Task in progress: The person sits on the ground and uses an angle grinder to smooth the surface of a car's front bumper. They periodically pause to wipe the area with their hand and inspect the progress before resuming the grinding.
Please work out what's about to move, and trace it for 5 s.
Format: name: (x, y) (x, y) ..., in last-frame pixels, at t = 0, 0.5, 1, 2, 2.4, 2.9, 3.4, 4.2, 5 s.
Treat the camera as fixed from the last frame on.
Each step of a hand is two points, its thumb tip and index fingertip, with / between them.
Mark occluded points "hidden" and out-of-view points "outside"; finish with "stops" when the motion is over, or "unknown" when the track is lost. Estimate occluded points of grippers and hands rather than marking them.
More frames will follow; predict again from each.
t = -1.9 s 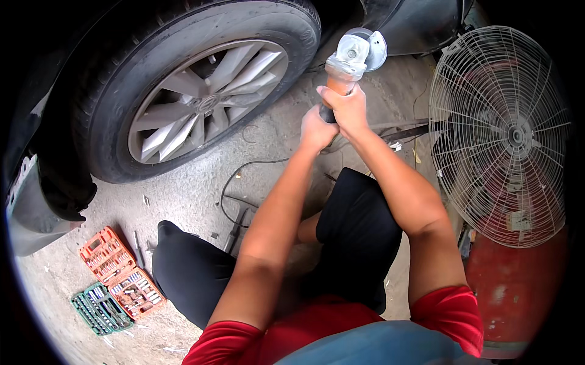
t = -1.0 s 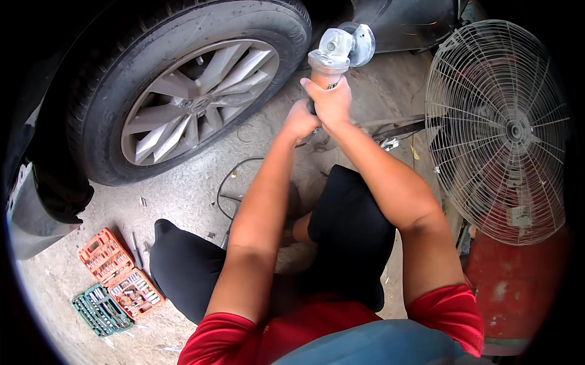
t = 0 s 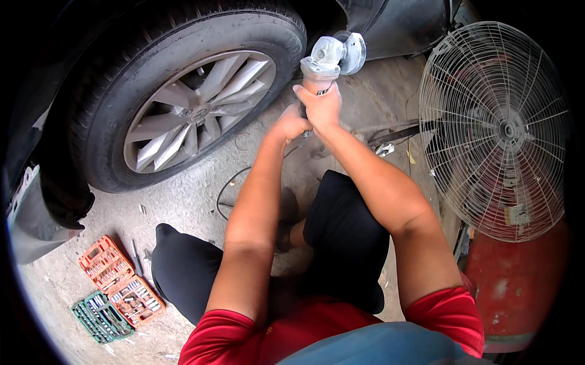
orange and gray angle grinder: (318, 84) (316, 85) (317, 86) (307, 123) (285, 140) (288, 150) (308, 150) (302, 154) (304, 154)
left hand: (319, 126)/(318, 108) (317, 127)/(317, 109) (320, 129)/(319, 116) (277, 163)/(258, 149) (293, 155)/(294, 104) (329, 48)/(363, 24) (313, 77)/(334, 60) (292, 55)/(333, 15) (306, 77)/(325, 60)
right hand: (296, 86)/(317, 81) (296, 89)/(315, 83) (297, 90)/(315, 86) (302, 116)/(294, 117) (281, 131)/(274, 133) (291, 138)/(287, 139) (312, 141)/(306, 141) (306, 142)/(301, 143) (307, 143)/(301, 142)

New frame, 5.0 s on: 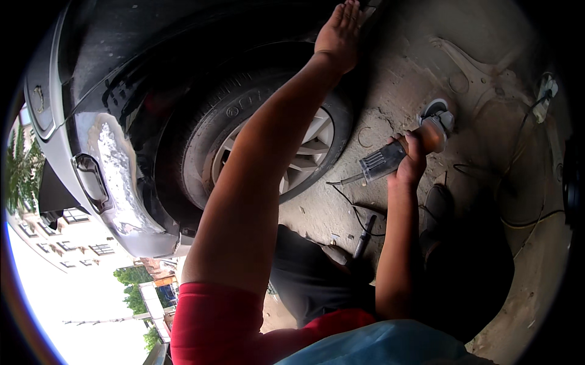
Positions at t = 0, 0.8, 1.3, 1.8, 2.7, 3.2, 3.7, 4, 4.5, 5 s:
orange and gray angle grinder: (410, 148) (380, 158) (383, 153) (381, 147) (383, 157) (382, 151) (370, 161) (367, 159) (368, 157) (369, 153)
left hand: (360, 49)/(360, 13) (133, 143)/(92, 141) (169, 70)/(114, 61) (214, 112)/(180, 77) (237, 66)/(187, 28) (179, 124)/(126, 120) (197, 187)/(161, 205) (204, 184)/(166, 202) (218, 149)/(167, 150) (208, 194)/(169, 200)
right hand: (407, 132)/(407, 131) (375, 143)/(375, 142) (378, 141)/(378, 139) (374, 135)/(374, 135) (377, 143)/(377, 144) (377, 139)/(376, 140) (360, 150)/(363, 149) (358, 148)/(362, 146) (359, 147)/(361, 147) (361, 142)/(361, 142)

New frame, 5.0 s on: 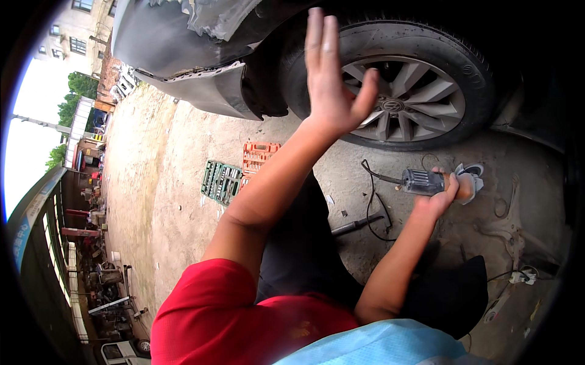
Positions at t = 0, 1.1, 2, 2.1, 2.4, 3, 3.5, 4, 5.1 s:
orange and gray angle grinder: (448, 184) (442, 210) (416, 202) (414, 203) (408, 207) (407, 200) (401, 196) (381, 179) (362, 207)
left hand: (368, 71)/(331, 18) (334, 70)/(276, 43) (358, 228)/(369, 209) (357, 227)/(367, 209) (358, 232)/(367, 221) (378, 241)/(381, 225) (372, 229)/(378, 218) (340, 221)/(337, 202) (297, 238)/(305, 205)
right hand: (454, 174)/(449, 172) (447, 196)/(443, 193) (428, 181)/(424, 176) (426, 181)/(422, 176) (420, 186)/(411, 182) (411, 185)/(404, 184) (410, 185)/(391, 184) (372, 158)/(372, 155) (344, 192)/(360, 173)

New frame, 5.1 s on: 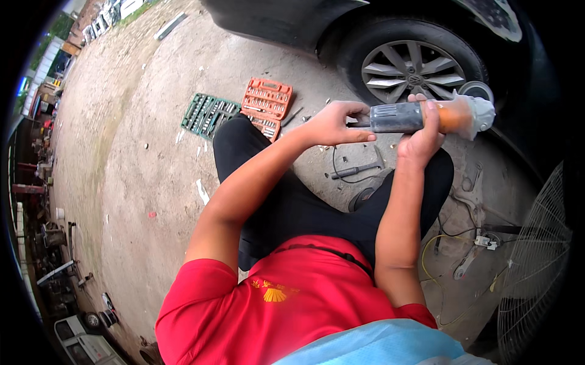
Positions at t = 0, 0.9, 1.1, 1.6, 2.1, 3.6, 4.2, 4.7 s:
orange and gray angle grinder: (434, 117) (370, 102) (380, 113) (392, 124) (387, 126) (330, 121) (332, 121) (331, 114)
left hand: (372, 139)/(370, 118) (355, 148)/(351, 121) (362, 151)/(356, 111) (372, 159)/(369, 118) (363, 162)/(352, 147) (333, 144)/(332, 141) (335, 132)/(322, 138) (333, 77)/(332, 82)
right hand: (428, 103)/(429, 99) (344, 111)/(352, 98) (357, 117)/(363, 107) (370, 126)/(376, 114) (371, 121)/(375, 121) (356, 156)/(357, 161) (352, 178)/(353, 189) (349, 160)/(351, 168)

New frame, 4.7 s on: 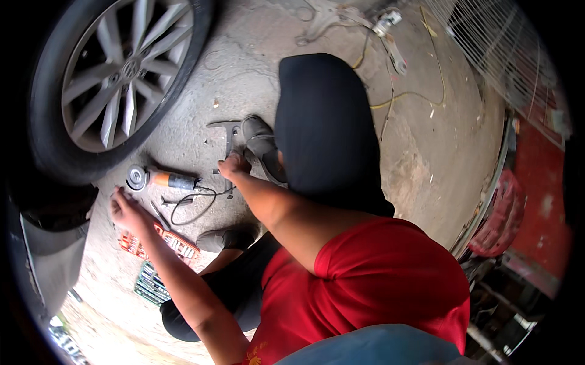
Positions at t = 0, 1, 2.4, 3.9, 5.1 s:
body hammer with dark handle: (229, 153) (143, 150) (64, 265) hidden hidden
dark gray car bumper: (53, 260) (47, 255) hidden (69, 326) (59, 315)
left hand: (117, 184)/(124, 185) (49, 226)/(31, 225) (89, 322)/(82, 311) (93, 315)/(84, 313) (47, 261)/(33, 263)
right hand: (219, 159)/(230, 155) (130, 177)/(147, 189) (80, 260)/(84, 246) unknown

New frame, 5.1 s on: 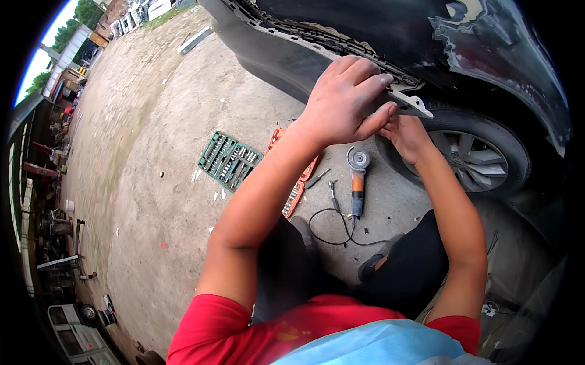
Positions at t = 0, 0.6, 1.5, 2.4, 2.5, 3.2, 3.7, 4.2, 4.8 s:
orange and gray angle grinder: (357, 182) (357, 182) (357, 182) (357, 182) (357, 182) (360, 182) (373, 188) (442, 203) (455, 224)
dark gray car bumper: (279, 59) (311, 76) (302, 87) (307, 79) stops
left hand: (390, 107)/(391, 80) (376, 196)/(381, 175) (355, 175)/(356, 160) (355, 172)/(357, 162) (353, 174)/(355, 163) (364, 193)/(365, 177) (374, 201)/(374, 187) (416, 227)/(408, 210) (422, 256)/(419, 225)
right hand: (388, 102)/(374, 105) (387, 170)/(389, 167) (396, 144)/(383, 124) (406, 120)/(401, 117) (387, 134)/(386, 137) (351, 191)/(362, 191) (357, 188)/(357, 185) (423, 206)/(432, 203) (431, 235)/(439, 211)

